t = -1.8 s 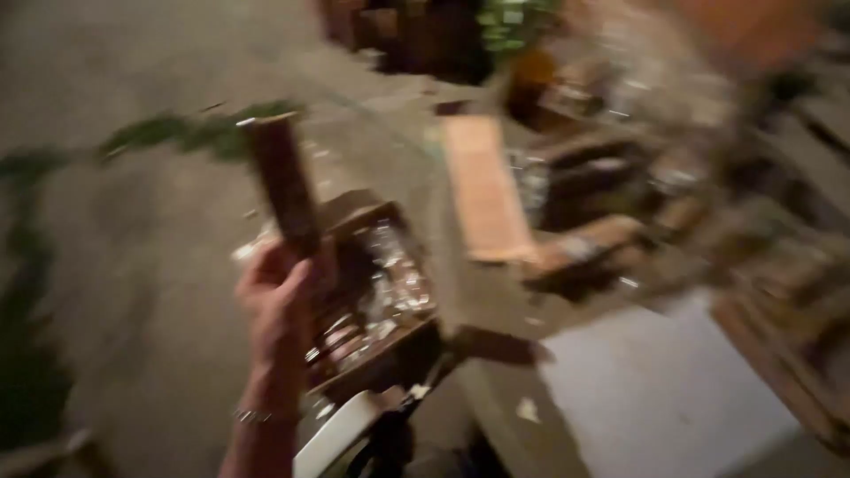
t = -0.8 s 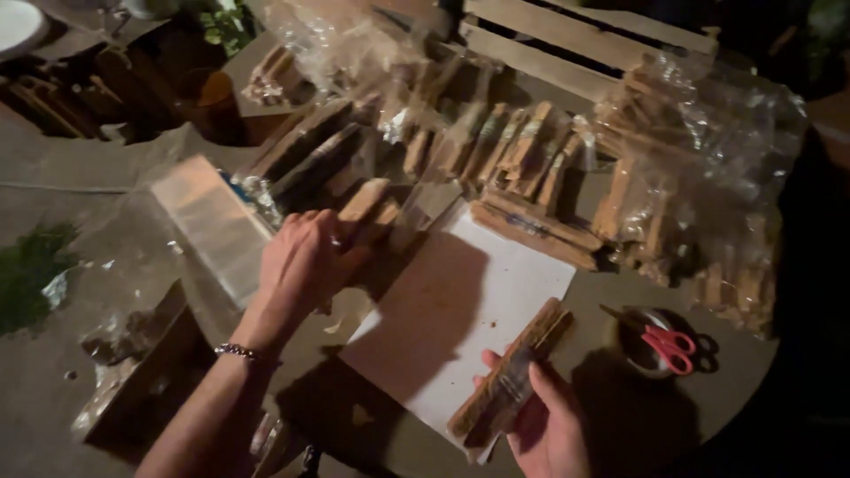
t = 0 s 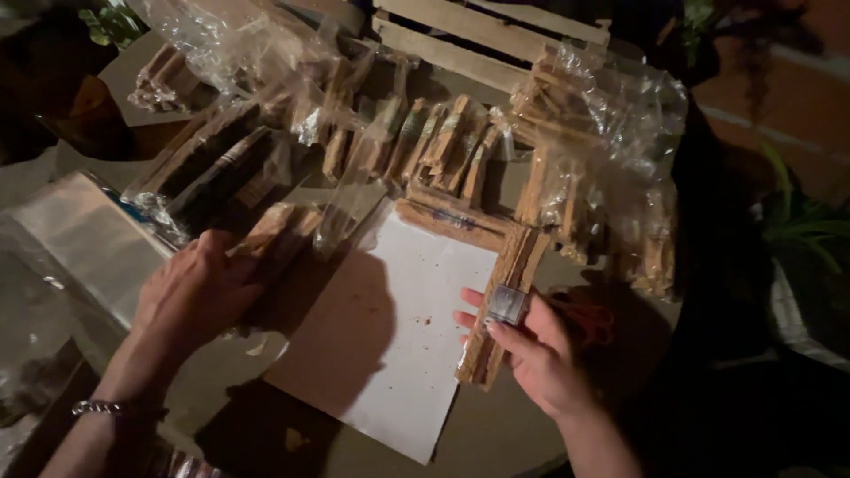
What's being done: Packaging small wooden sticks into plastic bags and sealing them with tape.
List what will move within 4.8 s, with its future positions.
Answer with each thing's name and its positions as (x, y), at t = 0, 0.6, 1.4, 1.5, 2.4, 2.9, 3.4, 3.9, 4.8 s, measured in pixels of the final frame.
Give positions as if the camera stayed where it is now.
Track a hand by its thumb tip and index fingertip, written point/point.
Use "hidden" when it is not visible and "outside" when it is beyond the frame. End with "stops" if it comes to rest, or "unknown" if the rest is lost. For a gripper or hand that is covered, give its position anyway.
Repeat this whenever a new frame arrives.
labelled packet of wooden sticks with dark stripe: (502, 305) (498, 304) (471, 310) (468, 310) (465, 318) (471, 317) (488, 311) (533, 304) (536, 297)
long clear labelled stick bag: (259, 239) (257, 225) (281, 306) (304, 322) (292, 291) (265, 233) stops
packet of rough wooden sticks with grey label: (286, 246) (284, 235) (240, 301) (263, 324) (252, 313) (267, 296) stops
packet of pale sticks with purple label: (449, 227) (449, 227) (449, 227) (449, 227) (449, 227) (449, 227) (449, 227) (449, 227) (424, 233)
flat packet of sticks with blue label: (460, 212) (460, 212) (460, 212) (460, 212) (460, 212) (460, 212) (460, 212) (460, 212) (407, 210)
left hand: (259, 281)/(233, 247) (253, 284)/(269, 243) (241, 323)/(259, 299) (264, 341)/(295, 328) (272, 334)/(275, 302) (262, 261)/(230, 224) (396, 228)/(406, 206) (420, 217)/(431, 204) (380, 263)/(391, 242)
right hand: (494, 327)/(485, 291) (539, 283)/(479, 277) (524, 284)/(460, 272) (518, 282)/(456, 270) (514, 286)/(451, 277) (523, 279)/(463, 277) (534, 277)/(500, 274) (598, 277)/(534, 265) (548, 283)/(532, 258)

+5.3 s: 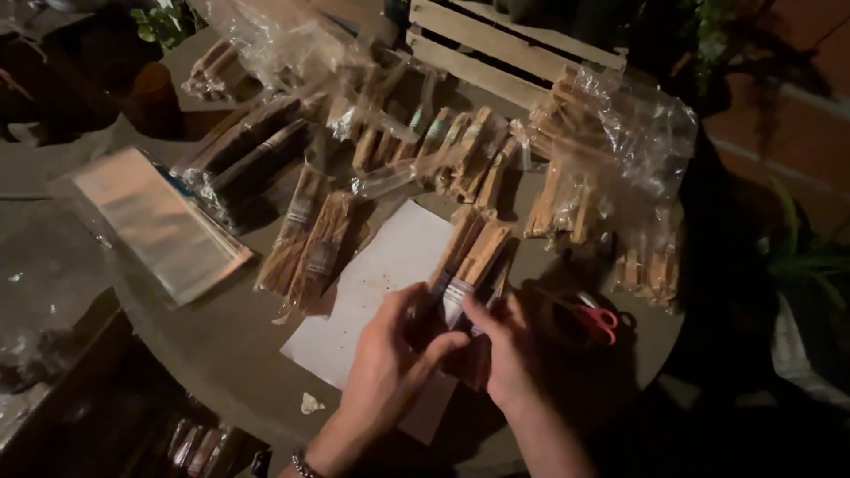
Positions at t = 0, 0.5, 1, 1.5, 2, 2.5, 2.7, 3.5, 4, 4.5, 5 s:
labelled packet of wooden sticks with dark stripe: (489, 325) (504, 317) (450, 308) (471, 344) (464, 343) (463, 346) (471, 346) (490, 345) (473, 446) (458, 331) (463, 328)
packet of pale sticks with purple label: (465, 289) (476, 316) (438, 358) (448, 349) (443, 352) (444, 354) (451, 345) (476, 363) (454, 434) (448, 379) (463, 374)
flat packet of sticks with blue label: (449, 266) (370, 246) (382, 265) (417, 284) (411, 293) (408, 297) (370, 284) (394, 361) (407, 361) (455, 358) (469, 367)
left hand: (462, 338)/(427, 290) (313, 284)/(297, 233) (382, 225)/(381, 216) (386, 270)/(393, 257) (390, 307)/(394, 289) (398, 322)/(390, 290) (366, 307)/(370, 275) (389, 369)/(386, 377) (381, 353)/(415, 355) (462, 342)/(450, 354) (315, 250)/(314, 254)
right hand: (467, 294)/(466, 284) (488, 317)/(477, 285) (450, 329)/(433, 290) (423, 358)/(428, 331) (422, 361)/(423, 322) (422, 362)/(429, 320) (461, 318)/(441, 313) (495, 320)/(482, 280) (453, 420)/(402, 419) (505, 329)/(435, 323) (475, 337)/(451, 311)

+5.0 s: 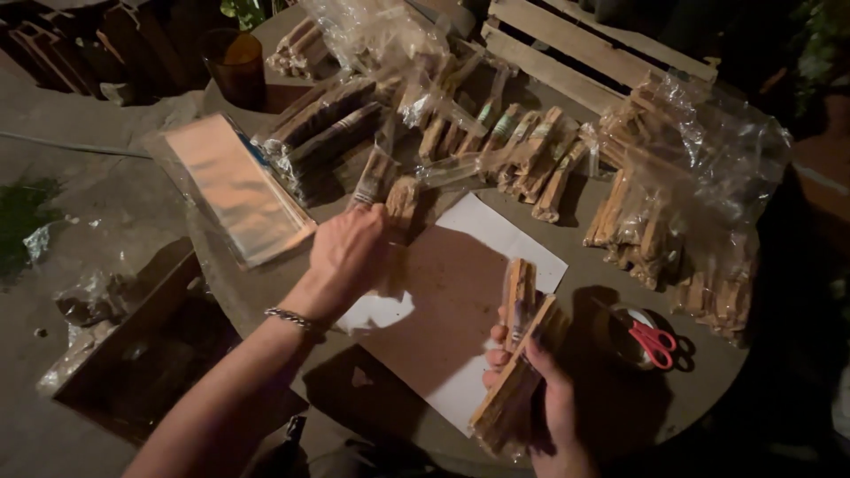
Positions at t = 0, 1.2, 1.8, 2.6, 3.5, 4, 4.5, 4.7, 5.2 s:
labelled packet of wooden sticks with dark stripe: (518, 332) (557, 344) (584, 345) (577, 337) (573, 399) hidden hidden hidden (528, 342)
packet of rough wooden sticks with grey label: (396, 232) (468, 311) (468, 333) (465, 322) (506, 353) (529, 385) (503, 369) (494, 374) (377, 298)
packet of pale sticks with purple label: (511, 378) (555, 397) (583, 408) (579, 402) (567, 383) (556, 426) (567, 398) (562, 389) (535, 373)
flat packet of sticks with blue label: (518, 372) (562, 390) (583, 397) (576, 387) (558, 368) (552, 411) (574, 388) (574, 382) (543, 373)
left hand: (377, 235)/(375, 238) (473, 325)/(485, 332) (475, 374)/(514, 332) (476, 339)/(488, 311) (495, 377)/(497, 353) (521, 398)/(521, 379) (496, 380)/(496, 365) (496, 388)/(487, 379) (373, 282)/(381, 250)
right hand: (531, 344)/(506, 313) (576, 362)/(543, 336) (597, 369)/(571, 355) (600, 357)/(563, 332) (569, 362)/(553, 331) (571, 354)/(497, 328) (590, 366)/(556, 357) (560, 374)/(532, 353) (550, 376)/(522, 337)

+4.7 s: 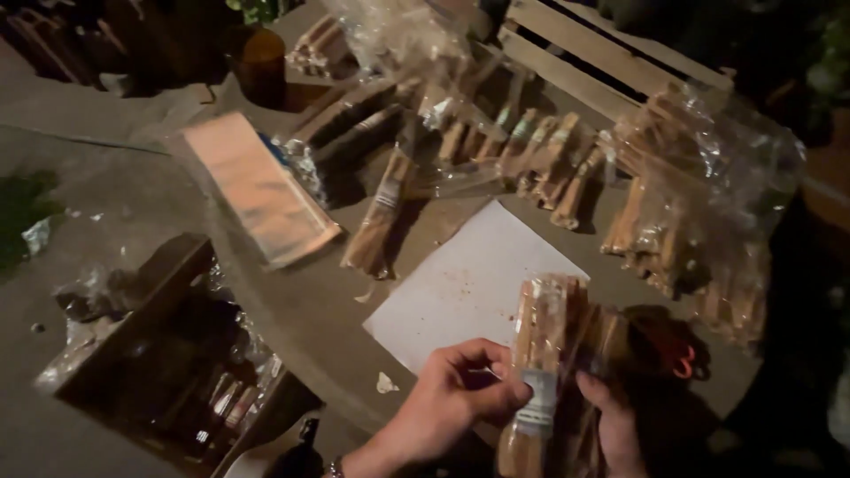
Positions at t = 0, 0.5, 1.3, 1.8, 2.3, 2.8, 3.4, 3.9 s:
labelled packet of wooden sticks with dark stripe: hidden (548, 344) (546, 315) (612, 295) (570, 265) (569, 262) (569, 259) (595, 257)
long clear labelled stick bag: (382, 207) (382, 207) (433, 217) (444, 244) (460, 305) (521, 322) (428, 295) (426, 234)
packet of rough wooden sticks with grey label: (537, 378) (406, 299) (432, 284) stops
packet of pale sticks with purple label: (582, 392) (557, 377) (544, 355) (613, 316) (573, 265) (573, 263) (574, 260) (600, 258)
flat packet of sticks with blue label: (594, 385) (565, 375) (550, 350) (625, 309) (576, 258) (578, 257) (581, 255) (607, 255)
left hand: (529, 391)/(518, 382) (396, 283)/(403, 252) (427, 244)/(432, 231) (444, 248)/(472, 232) (464, 282)/(488, 292) (517, 333)/(504, 342) (422, 312)/(417, 319) (438, 243)/(438, 253)
right hand: (581, 377)/(550, 356) (573, 379)/(541, 339) (570, 339)/(536, 315) (607, 309)/(603, 273) (548, 268)/(580, 222) (586, 255)/(591, 214) (570, 285)/(562, 244) (594, 279)/(588, 243)

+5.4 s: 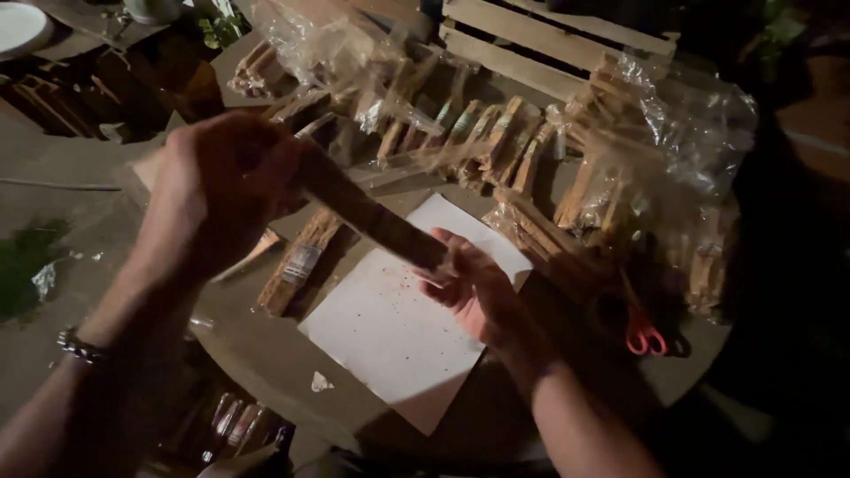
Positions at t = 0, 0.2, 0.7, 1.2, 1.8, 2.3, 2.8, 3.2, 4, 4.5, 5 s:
long clear labelled stick bag: (365, 212) (366, 175) (429, 171) (433, 130) (424, 94) (396, 100) (369, 139) (352, 164) (380, 169) stops
bunch of short wooden sticks: hidden hidden (432, 234) (427, 258) (441, 283) (435, 278) stops
left hand: (296, 155)/(300, 166) (338, 93)/(342, 118) (445, 67)/(451, 108) (414, 10)/(433, 15) (327, 90)/(342, 82) (255, 15)/outside unknown
right hand: (450, 250)/(434, 234) (452, 273)/(441, 228) (410, 285)/(408, 265) (409, 277)/(417, 262) (428, 286)/(434, 274) (444, 266)/(455, 246) (477, 238)/(457, 200) (443, 175)/(449, 166) (350, 280)/(342, 262) (201, 402)/(188, 358) (249, 326)/(231, 338)

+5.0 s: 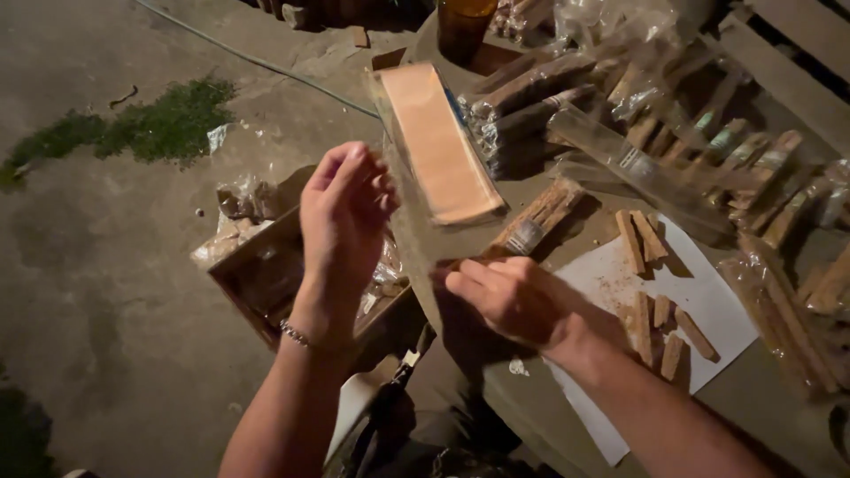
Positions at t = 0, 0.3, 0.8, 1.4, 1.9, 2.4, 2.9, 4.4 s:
empty clear plastic bag: hidden hidden (433, 143) (438, 141) (754, 261) (842, 328) outside outside
left hand: (361, 151)/(364, 153) (340, 187)/(344, 190) (440, 229)/(436, 224) (465, 211)/(468, 190) (560, 208)/(568, 161) (807, 345)/(773, 358) outside/(811, 356) outside
right hand: (465, 281)/(447, 287) (475, 286)/(437, 280) (482, 236)/(465, 209) (493, 205)/(482, 208) (823, 232)/(802, 239) outside outside outside

